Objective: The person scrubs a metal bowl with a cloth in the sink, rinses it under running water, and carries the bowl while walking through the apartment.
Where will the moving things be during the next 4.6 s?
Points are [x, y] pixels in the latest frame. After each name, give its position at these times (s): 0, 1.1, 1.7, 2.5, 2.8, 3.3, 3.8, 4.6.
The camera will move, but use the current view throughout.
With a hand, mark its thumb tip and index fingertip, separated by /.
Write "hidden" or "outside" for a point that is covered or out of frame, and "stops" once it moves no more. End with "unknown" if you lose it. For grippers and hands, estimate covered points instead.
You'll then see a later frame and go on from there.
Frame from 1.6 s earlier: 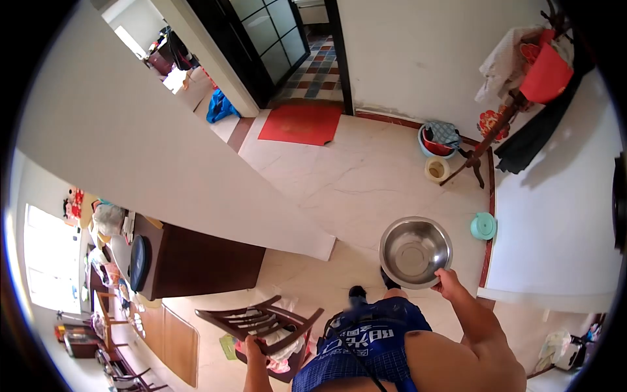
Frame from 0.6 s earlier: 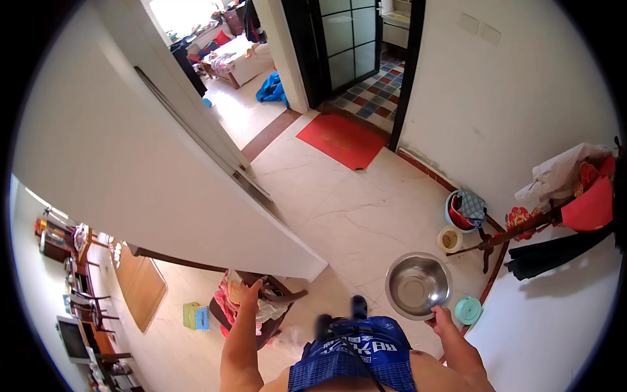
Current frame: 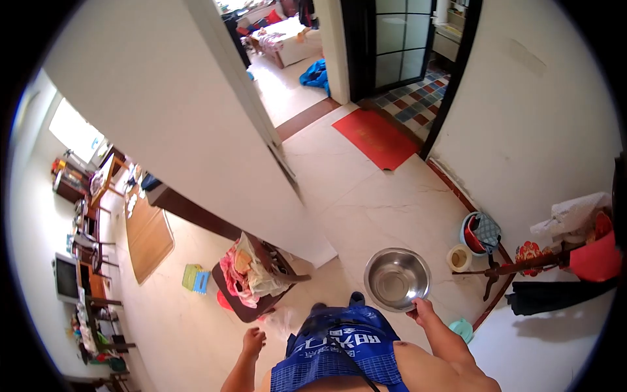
stainless steel bowl: [397, 279] [344, 296] [344, 283] [351, 289] [346, 292] [344, 294] [345, 301] [324, 315]
left hand: [263, 332]/[259, 327] [264, 372]/[265, 371] [274, 374]/[276, 374] [289, 385]/[290, 384] [294, 388]/[298, 390] [291, 391]/[290, 387] outside outside
right hand: [412, 298]/[410, 298] [373, 312]/[372, 309] [369, 297]/[367, 297] [374, 299]/[372, 300] [370, 301]/[368, 302] [368, 303]/[367, 303] [369, 303]/[368, 304] [348, 321]/[350, 319]

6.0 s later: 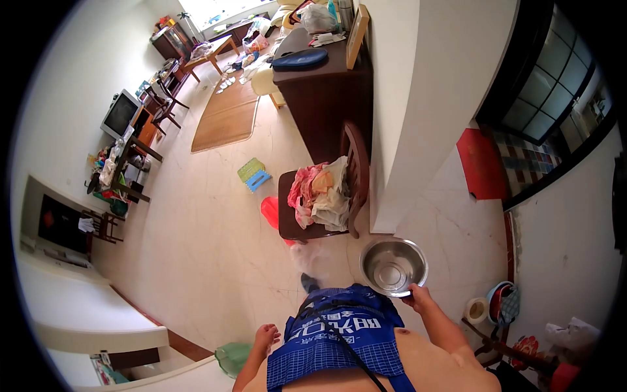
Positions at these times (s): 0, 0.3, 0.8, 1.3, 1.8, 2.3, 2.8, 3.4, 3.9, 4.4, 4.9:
stainless steel bowl: [394, 267] [390, 267] [385, 272] [330, 270] [317, 271] [327, 266] [348, 271] [354, 276] [342, 271] [292, 252] [245, 248]
left hand: [275, 326]/[275, 323] [278, 336]/[277, 333] [273, 334]/[274, 332] [254, 353]/[255, 351] [250, 346]/[253, 344] [248, 348]/[251, 346] [252, 333]/[254, 333] [248, 321]/[250, 322] [257, 357]/[259, 358] [265, 371]/[267, 371] [249, 363]/[253, 364]
right hand: [408, 284]/[404, 284] [405, 285]/[403, 285] [401, 289]/[399, 289] [349, 285]/[349, 285] [338, 285]/[340, 284] [346, 281]/[347, 280] [366, 284]/[366, 284] [369, 292]/[368, 292] [362, 282]/[360, 283] [313, 258]/[312, 260] [259, 251]/[261, 252]

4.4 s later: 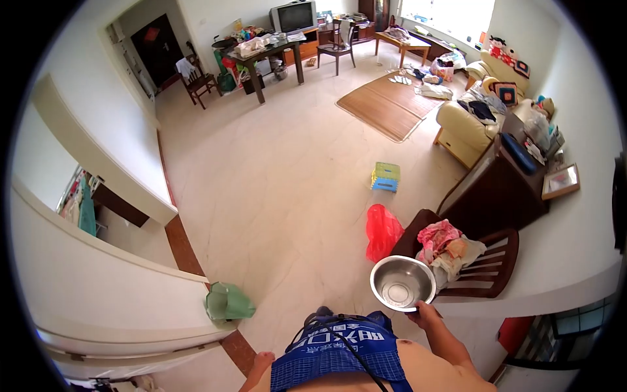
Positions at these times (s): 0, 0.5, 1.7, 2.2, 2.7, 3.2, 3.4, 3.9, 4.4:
stainless steel bowl: [403, 283] [365, 244] [273, 152] [236, 127] [212, 110] [209, 112] [211, 116] [180, 89] [176, 86]
left hand: [271, 351]/[271, 351] [254, 328]/[255, 330] [183, 238]/[183, 239] [179, 218]/[180, 221] [164, 186]/[166, 189] [148, 143]/[149, 144] [154, 158]/[154, 160] [151, 137]/[151, 140] [147, 115]/[148, 116]
right hand: [415, 302]/[410, 301] [379, 260]/[377, 260] [279, 153]/[282, 158] [242, 127]/[244, 130] [216, 108]/[217, 111] [210, 110]/[212, 113] [213, 118]/[215, 118] [183, 88]/[185, 90] [179, 84]/[181, 86]

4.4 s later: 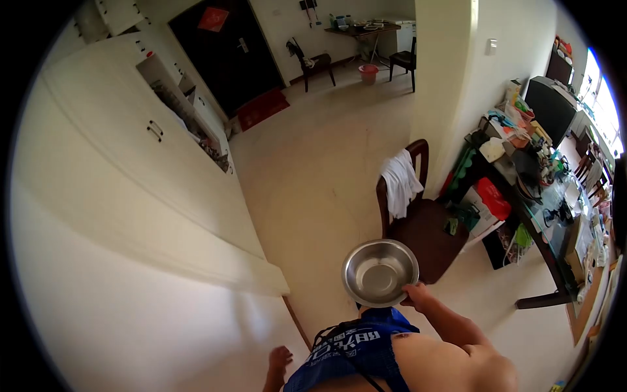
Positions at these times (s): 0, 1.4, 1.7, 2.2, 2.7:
stainless steel bowl: [380, 273] [351, 135] [345, 104] [351, 90] [350, 71]
left hand: [287, 351]/[290, 350] [266, 177]/[266, 179] [269, 175]/[268, 177] [272, 112]/[272, 112] [290, 100]/[290, 101]
right hand: [402, 285]/[403, 285] [358, 141]/[356, 145] [353, 109]/[353, 112] [353, 93]/[353, 97] [353, 74]/[353, 77]

